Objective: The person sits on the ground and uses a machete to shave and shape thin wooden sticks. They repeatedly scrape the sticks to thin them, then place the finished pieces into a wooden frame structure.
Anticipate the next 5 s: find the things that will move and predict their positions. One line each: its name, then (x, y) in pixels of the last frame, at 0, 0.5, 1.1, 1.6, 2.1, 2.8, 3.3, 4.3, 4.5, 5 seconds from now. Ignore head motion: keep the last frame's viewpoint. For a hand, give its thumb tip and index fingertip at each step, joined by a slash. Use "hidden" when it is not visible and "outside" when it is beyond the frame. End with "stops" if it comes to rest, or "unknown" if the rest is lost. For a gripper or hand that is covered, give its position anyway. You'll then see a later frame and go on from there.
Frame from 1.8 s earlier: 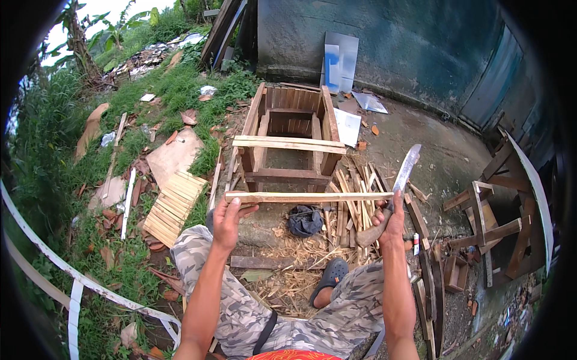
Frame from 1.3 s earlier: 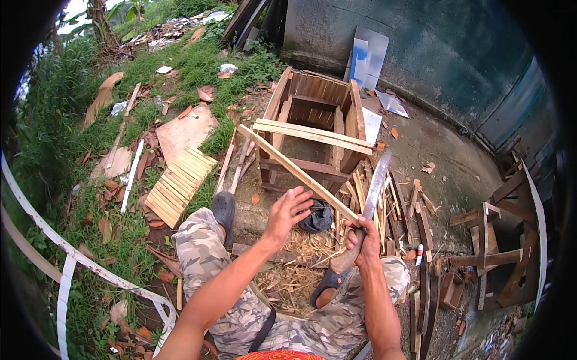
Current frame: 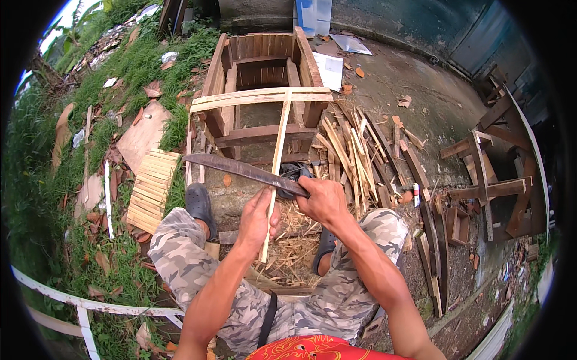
machete: (257, 175) (253, 180) (289, 166) (294, 161) (340, 125) (345, 114) (269, 210) (275, 168) (286, 144) (301, 111)
long pale wooden slat: (276, 171) (272, 181) (282, 207) (285, 224) (282, 225) (310, 204) (283, 205) (270, 223) (271, 225) (269, 220)
left hand: (270, 190)/(281, 183) (264, 197)/(273, 189) (272, 223)/(284, 214) (271, 245)/(286, 234) (267, 259)/(278, 244) (291, 257)/(300, 249) (282, 237)/(292, 234) (271, 256)/(275, 250) (267, 258)/(275, 254) (253, 253)/(283, 252)
right hand: (299, 193)/(306, 191) (296, 187)/(302, 188) (325, 181)/(324, 176) (333, 181)/(335, 182) (341, 156)/(341, 169) (327, 171)/(330, 173) (308, 203)/(314, 197) (313, 178)/(318, 177) (324, 165)/(325, 166) (304, 142)/(301, 152)

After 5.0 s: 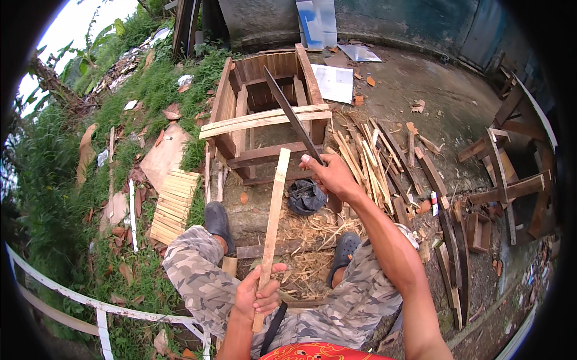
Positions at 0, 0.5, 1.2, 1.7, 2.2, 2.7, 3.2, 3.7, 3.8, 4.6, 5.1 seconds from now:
machete: (300, 130) (310, 123) (249, 245) (251, 221) (253, 233) (262, 215) (284, 171) (354, 119) (355, 123) (355, 128) (337, 142)
long pale wooden slat: (271, 236) (281, 232) (264, 220) (261, 225) (265, 229) (267, 234) (270, 253) (262, 232) (266, 224) (299, 211) (270, 194)
left hand: (256, 267)/(285, 267) (268, 265)/(284, 271) (257, 238)/(270, 234) (256, 236)/(266, 230) (258, 240)/(270, 235) (261, 244)/(275, 239) (264, 259)/(277, 255) (248, 252)/(263, 247) (253, 245)/(268, 241) (269, 250)/(268, 239) (256, 240)/(254, 229)
right hand: (304, 160)/(304, 170) (300, 157)/(306, 167) (295, 230)/(298, 225) (294, 219)/(298, 211) (297, 218)/(299, 215) (303, 216)/(307, 214) (324, 186)/(325, 185) (356, 147)/(360, 157) (348, 150)/(349, 158) (340, 154)/(342, 157) (321, 172)/(313, 175)

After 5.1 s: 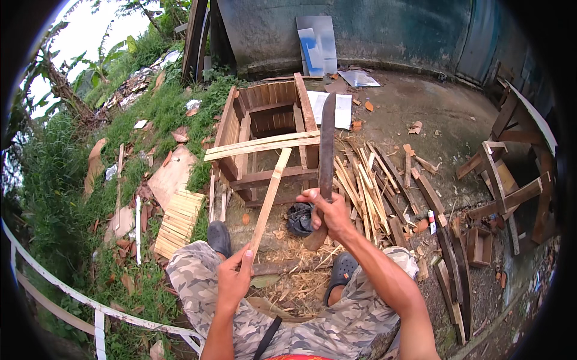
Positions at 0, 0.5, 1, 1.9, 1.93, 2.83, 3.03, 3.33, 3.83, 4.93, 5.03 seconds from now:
machete: (326, 165) (304, 180) (343, 151) (380, 144) (380, 144) (315, 105) (314, 107) (337, 108) (344, 123) (356, 155) (356, 155)
long pale wooden slat: (265, 211) (283, 214) (284, 207) (269, 222) (266, 220) (271, 116) (271, 120) (273, 120) (263, 130) (268, 139) (268, 139)
left hand: (251, 252)/(250, 243) (273, 244)/(271, 234) (264, 252)/(261, 242) (247, 260)/(243, 248) (245, 256)/(241, 244) (246, 135)/(242, 133) (248, 135)/(244, 133) (250, 137)/(245, 134) (252, 134)/(250, 129) (254, 140)/(251, 140) (256, 139)/(253, 140)
right hand: (311, 192)/(305, 196) (288, 224)/(288, 218) (328, 168)/(323, 176) (361, 157)/(358, 166) (363, 156)/(359, 165) (317, 133)/(325, 134) (320, 133)/(326, 135) (333, 126)/(339, 131) (334, 141)/(336, 151) (348, 166)/(347, 175) (348, 165)/(346, 174)

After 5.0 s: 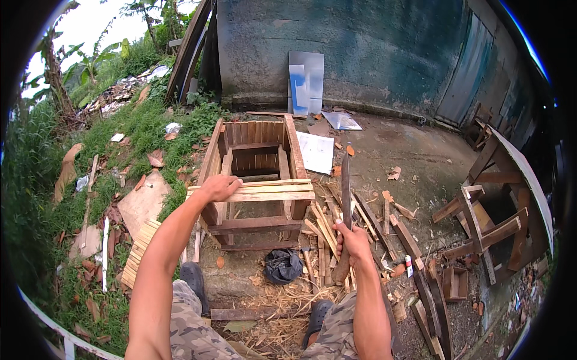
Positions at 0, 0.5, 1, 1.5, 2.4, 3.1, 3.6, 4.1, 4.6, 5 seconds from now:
machete: (346, 211) (347, 210) (343, 199) (323, 208) (323, 216) (322, 211) (321, 213) (321, 213) (323, 216) (380, 222)
left hand: (241, 184)/(236, 184) (242, 182)/(234, 182) (234, 178)/(230, 175) (180, 188)/(187, 188) (195, 190)/(191, 182) (190, 187)/(194, 184) (189, 184)/(197, 183) (191, 187)/(192, 182) (185, 185)/(183, 181) (261, 241)/(259, 233)
right hand: (338, 222)/(334, 230) (338, 222)/(334, 229) (332, 214)/(332, 222) (319, 224)/(321, 230) (318, 231)/(320, 237) (317, 230)/(319, 235) (316, 232)/(317, 236) (317, 233)/(320, 239) (322, 234)/(325, 240) (376, 240)/(379, 245)

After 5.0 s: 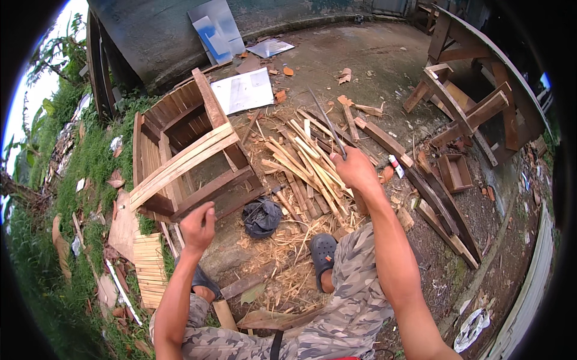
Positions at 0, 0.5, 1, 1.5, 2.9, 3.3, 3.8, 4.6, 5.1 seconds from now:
machete: (332, 133) (364, 176) (363, 177) (339, 160) (185, 247) (216, 259) (267, 260) (269, 285) (268, 285)
yellowish wooden stick: hidden hidden hidden (296, 172) (190, 275) (201, 300) (234, 295) stops
left hand: (211, 210)/(207, 202) (293, 184)/(291, 191) (308, 178)/(307, 186) (307, 193)/(307, 189) (124, 261)/(135, 251) (160, 293)/(176, 295) (206, 290)/(217, 292) (209, 296)/(218, 286) (205, 303)/(226, 295)
right hand: (333, 155)/(342, 159) (367, 186)/(377, 185) (363, 192)/(372, 190) (344, 178)/(354, 181) (214, 279)/(215, 271) (233, 277)/(238, 271) (277, 274)/(287, 273) (277, 294)/(283, 290) (280, 294)/(283, 290)

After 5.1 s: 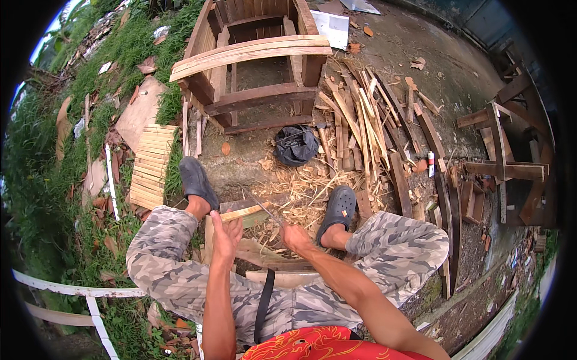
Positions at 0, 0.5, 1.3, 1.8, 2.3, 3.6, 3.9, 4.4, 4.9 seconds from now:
machete: (272, 217) (272, 213) (282, 219) (257, 213) (259, 213) (258, 217) (263, 217) (281, 206) (260, 217)
yellowish wooden stick: (241, 213) (243, 216) (244, 215) (246, 216) (244, 217) (245, 217) (246, 217) (268, 233) (254, 222)
left hand: (209, 212)/(230, 211) (213, 216)/(231, 215) (209, 217)/(230, 218) (211, 221)/(231, 219) (206, 225)/(228, 221) (210, 225)/(232, 222) (209, 224)/(231, 221) (263, 255)/(259, 245) (234, 235)/(250, 235)

